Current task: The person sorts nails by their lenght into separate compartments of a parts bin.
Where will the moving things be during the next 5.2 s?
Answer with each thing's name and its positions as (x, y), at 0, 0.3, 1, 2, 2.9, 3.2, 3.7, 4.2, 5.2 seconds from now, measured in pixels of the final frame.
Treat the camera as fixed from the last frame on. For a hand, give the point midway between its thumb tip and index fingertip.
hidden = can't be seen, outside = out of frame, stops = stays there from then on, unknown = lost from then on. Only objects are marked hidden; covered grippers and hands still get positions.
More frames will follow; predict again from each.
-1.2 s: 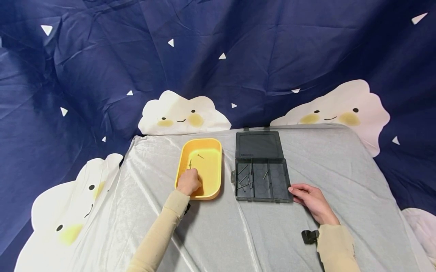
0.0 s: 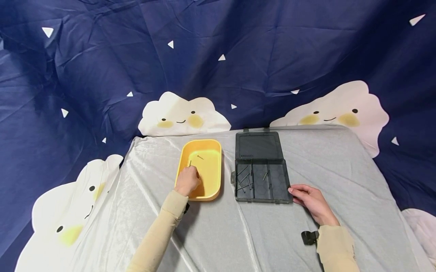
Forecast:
short metal nail: hidden hidden (197, 175) (201, 171) (211, 167) (217, 165) (228, 165) (242, 169) (257, 181)
left hand: (202, 179) (202, 177) (202, 175) (206, 171) (217, 166) (224, 164) (235, 165) (248, 170) (262, 181)

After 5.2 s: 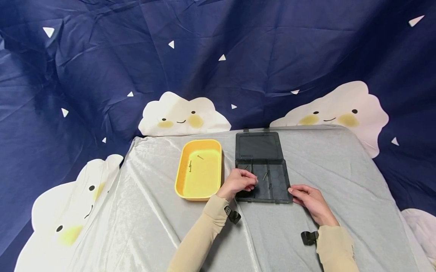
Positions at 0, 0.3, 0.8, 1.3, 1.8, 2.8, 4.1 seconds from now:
short metal nail: (257, 181) (259, 185) (261, 187) (269, 190) stops
left hand: (262, 181) (264, 184) (266, 185) (265, 185) (259, 182) (204, 167) (201, 175)

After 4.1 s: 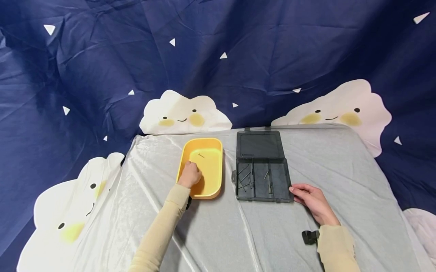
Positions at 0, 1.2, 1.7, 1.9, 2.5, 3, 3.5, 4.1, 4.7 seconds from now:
short metal nail: hidden hidden hidden hidden (207, 185) (208, 184) (208, 181) (210, 175) (213, 171)
left hand: (202, 174) (205, 179) (208, 183) (208, 183) (209, 184) (210, 183) (212, 178) (215, 173) (219, 170)

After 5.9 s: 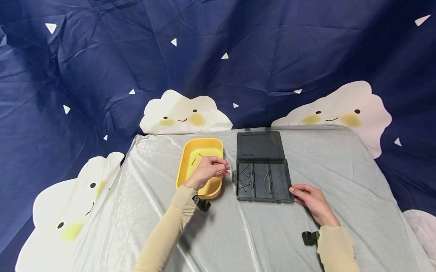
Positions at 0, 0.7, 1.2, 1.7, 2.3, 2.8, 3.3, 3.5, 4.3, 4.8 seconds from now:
short metal nail: (228, 167) (237, 165) (242, 164) (247, 164) (253, 166) (256, 168) (258, 171) (259, 172) (264, 177) (264, 177)
left hand: (232, 167) (242, 165) (248, 164) (253, 164) (258, 167) (261, 170) (264, 173) (263, 173) (260, 171) (257, 169)

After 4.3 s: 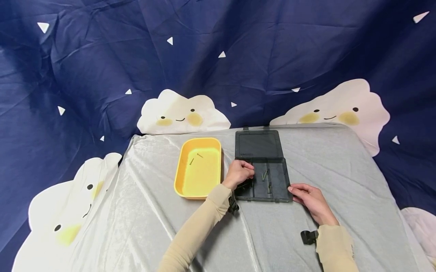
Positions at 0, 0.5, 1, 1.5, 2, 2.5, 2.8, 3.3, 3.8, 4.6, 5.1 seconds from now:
left hand: (259, 171) (255, 168) (233, 160) (207, 148) (199, 156) (200, 159) stops

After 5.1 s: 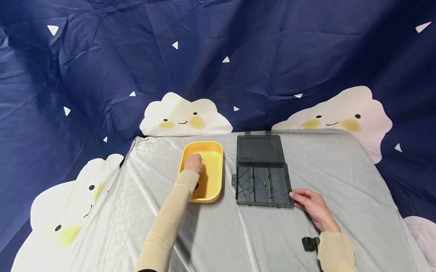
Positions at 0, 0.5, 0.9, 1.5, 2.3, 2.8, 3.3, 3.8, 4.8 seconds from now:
short metal nail: hidden hidden hidden (208, 163) (214, 156) (218, 155) (224, 155) (230, 159) (247, 171)
left hand: (204, 162) (205, 161) (206, 160) (212, 161) (219, 152) (224, 151) (229, 153) (235, 158) (253, 170)

